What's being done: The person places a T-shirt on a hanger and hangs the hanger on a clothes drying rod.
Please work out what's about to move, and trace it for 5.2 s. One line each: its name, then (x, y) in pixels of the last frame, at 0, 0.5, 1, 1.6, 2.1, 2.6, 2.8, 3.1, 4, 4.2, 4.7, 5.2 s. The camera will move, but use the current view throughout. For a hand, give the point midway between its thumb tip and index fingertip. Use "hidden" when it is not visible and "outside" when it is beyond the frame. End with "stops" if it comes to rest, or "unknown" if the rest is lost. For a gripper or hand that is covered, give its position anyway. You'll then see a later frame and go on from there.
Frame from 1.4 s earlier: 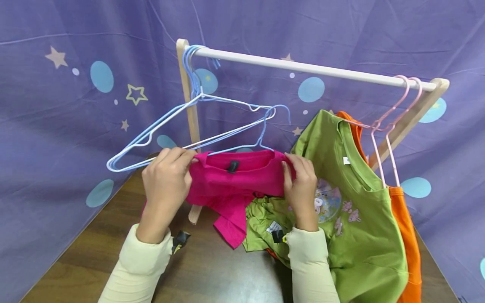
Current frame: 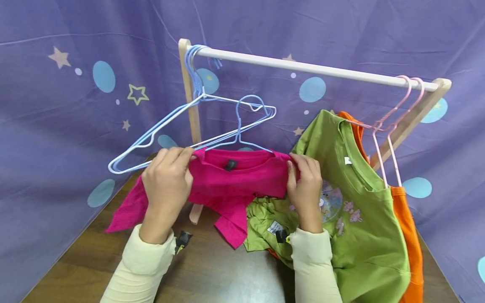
magenta T-shirt: (233, 185) (234, 192) (231, 196) (235, 192) (234, 191) (233, 194) (234, 193) (235, 193) (240, 202) (242, 205) (241, 208) (243, 204)
light blue wire hanger: (239, 141) (247, 150) (254, 154) (248, 148) (243, 147) (249, 149) (248, 147) (254, 149) (265, 158) (267, 161) (264, 163) (268, 156)
left hand: (183, 151) (198, 161) (199, 173) (194, 162) (188, 159) (197, 164) (199, 164) (205, 167) (222, 185) (225, 191) (224, 202) (229, 195)
right hand: (283, 158) (273, 163) (281, 161) (276, 159) (279, 160) (276, 159) (270, 159) (259, 160) (256, 162) (256, 164) (252, 167) (257, 162)

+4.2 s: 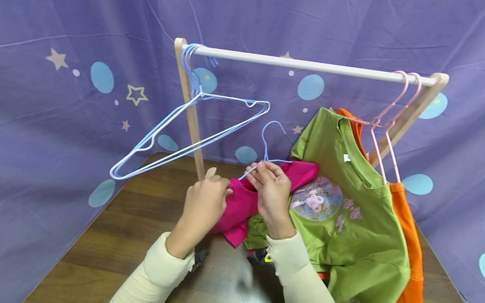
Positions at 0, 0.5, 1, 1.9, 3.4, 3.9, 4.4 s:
magenta T-shirt: (241, 204) (240, 207) (242, 203) (252, 198) (317, 181) (322, 185) (321, 191)
light blue wire hanger: (266, 159) (263, 162) (267, 154) (301, 113) (370, 84) (367, 95) (363, 107)
left hand: (224, 190) (224, 201) (229, 194) (209, 165) (191, 157) stops
right hand: (255, 163) (251, 166) (256, 160) (290, 124) (357, 92) (356, 103) (355, 114)

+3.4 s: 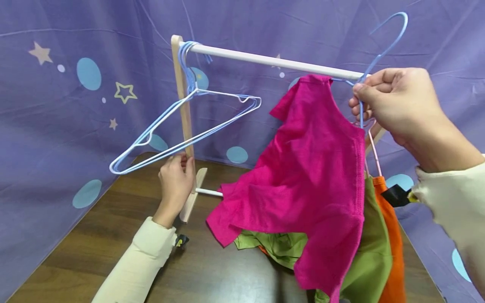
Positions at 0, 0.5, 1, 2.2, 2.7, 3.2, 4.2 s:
magenta T-shirt: (314, 177) (317, 181) (316, 186) (317, 192) (315, 194) (320, 192) (320, 192)
light blue wire hanger: (361, 84) (357, 95) (353, 106) (354, 123) (385, 90) (382, 96) (382, 96)
right hand: (348, 92) (346, 102) (345, 113) (349, 135) (341, 130) (314, 125) (250, 150)

